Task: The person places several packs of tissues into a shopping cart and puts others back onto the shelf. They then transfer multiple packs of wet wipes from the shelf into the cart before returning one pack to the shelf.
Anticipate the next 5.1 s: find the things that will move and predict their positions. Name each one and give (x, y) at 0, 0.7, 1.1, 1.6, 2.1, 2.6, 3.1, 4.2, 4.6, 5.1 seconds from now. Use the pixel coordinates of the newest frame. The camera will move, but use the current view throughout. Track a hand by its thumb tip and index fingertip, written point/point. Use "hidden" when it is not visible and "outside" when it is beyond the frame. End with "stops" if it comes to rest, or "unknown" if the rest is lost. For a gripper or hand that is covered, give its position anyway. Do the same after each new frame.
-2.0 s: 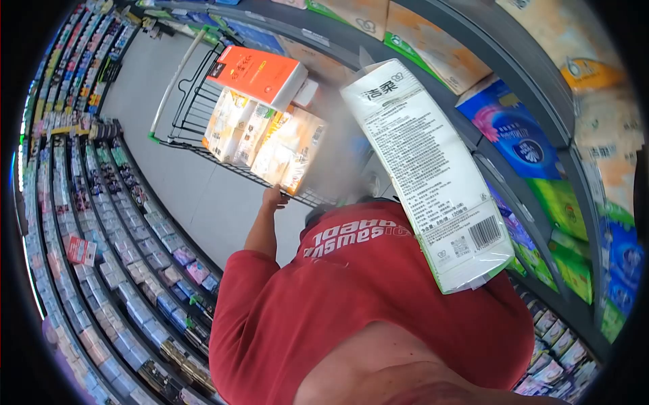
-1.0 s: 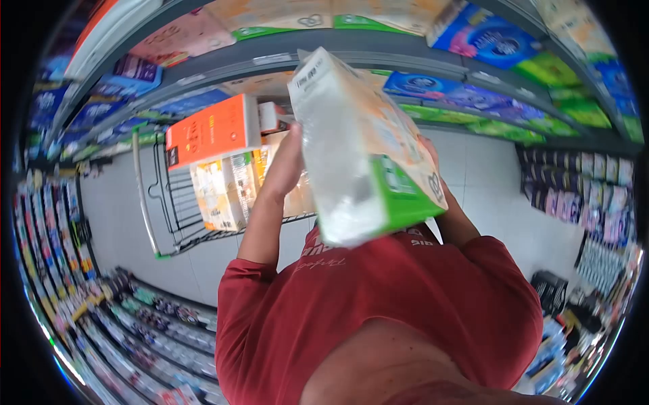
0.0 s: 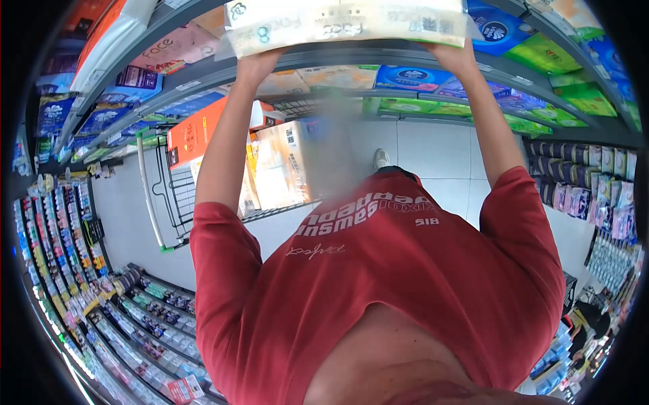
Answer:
peach tissue pack with green trim: (345, 22) (358, 21) (353, 21) (360, 31) (385, 15) stops
orange and white tissue pack: (201, 132) (201, 132) (201, 132) (201, 132) (201, 132) (201, 132) (201, 132) (226, 149) (221, 144) (103, 34)
left hand: (291, 43)/(285, 31) (315, 27)/(304, 22) (314, 25)/(302, 22) (319, 28)/(308, 24) (326, 69)/(316, 62) (231, 166)/(238, 165) (207, 146)/(219, 132) (206, 175)/(228, 166) (174, 174)/(194, 164) (53, 128)/(61, 105)
right hand: (413, 38)/(418, 20) (410, 32)/(424, 14) (409, 24)/(429, 6) (408, 32)/(419, 25) (400, 84)/(407, 71) (332, 193)/(338, 176) (307, 196)/(316, 179) (226, 171)/(238, 159) (211, 178)/(220, 157) (60, 129)/(58, 69)

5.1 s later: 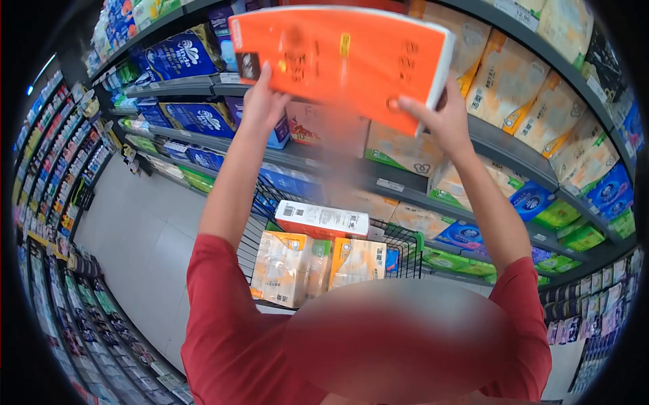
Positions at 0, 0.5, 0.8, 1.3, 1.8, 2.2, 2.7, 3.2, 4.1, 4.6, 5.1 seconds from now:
orange and white tissue pack: (340, 63) (328, 34) (329, 33) (338, 25) hidden hidden hidden hidden (326, 54) hidden hidden
orange and white tissue pack: (322, 220) (322, 220) (322, 220) (322, 220) (322, 220) (322, 220) (317, 221) (311, 219) (343, 158) (328, 43) (332, 42)
left hand: (268, 65)/(279, 61) (328, 63)/(311, 43) (332, 53)/(316, 36) (349, 42)/(332, 37) (279, 232)/(273, 228) (297, 287)/(292, 280) (331, 270)/(327, 261) (306, 276)/(302, 271) (295, 195)/(283, 182) (256, 43)/(238, 29) (319, 65)/(297, 36)
right hand: (403, 103)/(420, 69) (381, 56)/(405, 32) (382, 61)/(401, 32) (381, 87)/(393, 69) (403, 280)/(403, 279) (375, 268)/(383, 259) (358, 234)/(359, 208) (343, 223)/(344, 200) (398, 154)/(389, 107) (397, 45)/(412, 9) (387, 40)/(419, 30)

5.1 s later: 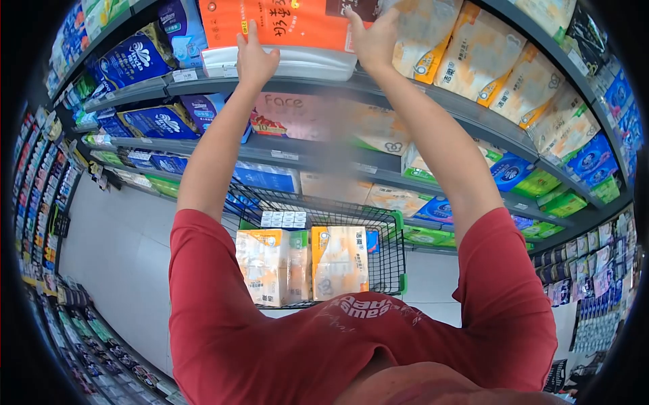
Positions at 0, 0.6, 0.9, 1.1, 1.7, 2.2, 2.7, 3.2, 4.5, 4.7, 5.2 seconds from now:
orange and white tissue pack: (289, 22) (279, 34) hidden hidden hidden hidden hidden (276, 16) stops
peach tissue pack with yellow trim: (340, 262) (340, 262) (340, 262) (340, 262) (339, 263) (341, 257) (347, 242) (375, 274) (542, 118) (549, 137) (550, 120)
left hand: (276, 49)/(250, 20) (269, 50)/(253, 22) (273, 151)/(267, 140) (295, 262)/(296, 259) (323, 278)/(320, 279) (320, 271)/(322, 271) (321, 273)/(320, 271) (349, 273)/(357, 235) (534, 119)/(537, 97) (540, 126)/(539, 104) (529, 102)/(513, 84)
right hand: (350, 15)/(386, 2) (333, 46)/(368, 16) (345, 161)/(352, 138) (376, 261)/(378, 260) (357, 279)/(360, 279) (356, 275)/(356, 272) (369, 263)/(375, 251) (368, 262)/(354, 243) (564, 142)/(575, 125) (556, 138)/(566, 125) (554, 126)/(569, 119)

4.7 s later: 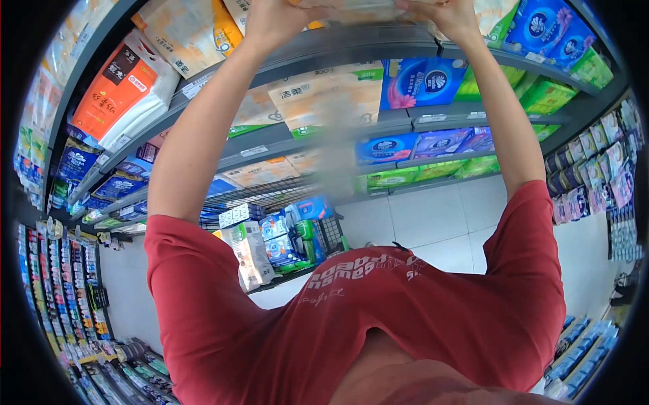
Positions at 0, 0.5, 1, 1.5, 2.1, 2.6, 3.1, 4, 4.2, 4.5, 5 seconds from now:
peach tissue pack with yellow trim: (360, 10) outside outside hidden hidden hidden hidden hidden hidden outside outside
peach tissue pack with yellow trim: (221, 243) (221, 243) (221, 243) (221, 243) (218, 267) (225, 262) (232, 255) (239, 251) (240, 242) (235, 216) (211, 52)
left hand: (334, 9)/outside outside (352, 11)/outside (263, 172)/(259, 164) (218, 283)/(214, 282) (215, 269)/(213, 274) (226, 269)/(228, 272) (240, 264)/(240, 264) (217, 255)/(204, 239) (218, 244)/(215, 216) (132, 110)/(115, 89)
right hand: (402, 3)/outside outside (402, 4)/outside (323, 109)/(321, 93) (319, 229)/(322, 220) (284, 266)/(288, 259) (269, 279)/(278, 270) (246, 256)/(261, 244) (252, 250)/(257, 233) (220, 221)/(216, 177) (169, 62)/(184, 15)

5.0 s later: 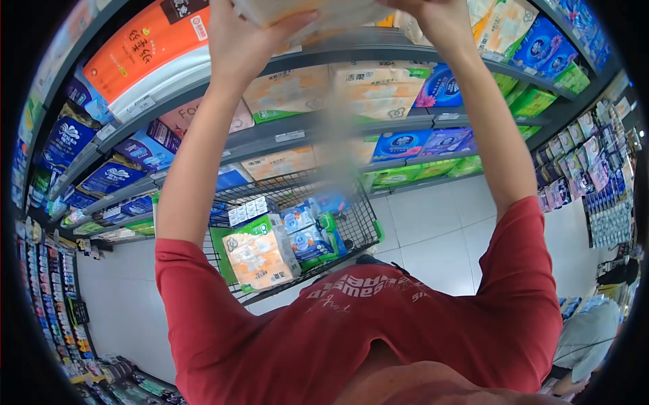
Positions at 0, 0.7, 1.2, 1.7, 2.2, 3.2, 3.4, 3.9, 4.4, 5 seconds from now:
peach tissue pack with yellow trim: (319, 14) outside outside hidden hidden hidden hidden hidden hidden hidden
peach tissue pack with green trim: (261, 254) (261, 254) (261, 254) (261, 254) (257, 253) (256, 249) (253, 239) (250, 237) (274, 212) (263, 153)
left hand: (310, 12)/outside outside outside unknown
right hand: outside (411, 4)/outside (403, 18)/outside unknown

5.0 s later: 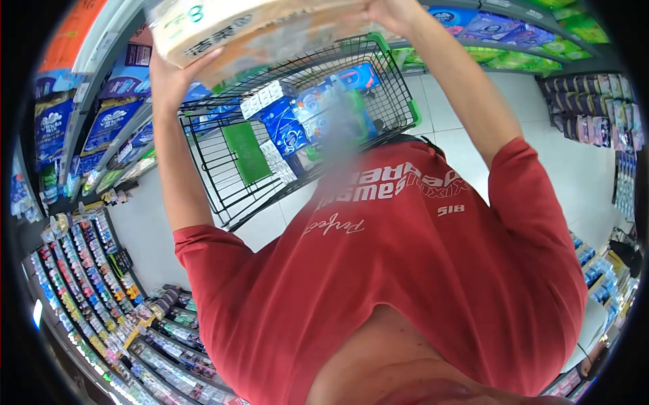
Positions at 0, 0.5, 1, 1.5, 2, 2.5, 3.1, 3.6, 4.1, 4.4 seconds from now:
peach tissue pack with green trim: (259, 30) (271, 7) outside outside outside stops

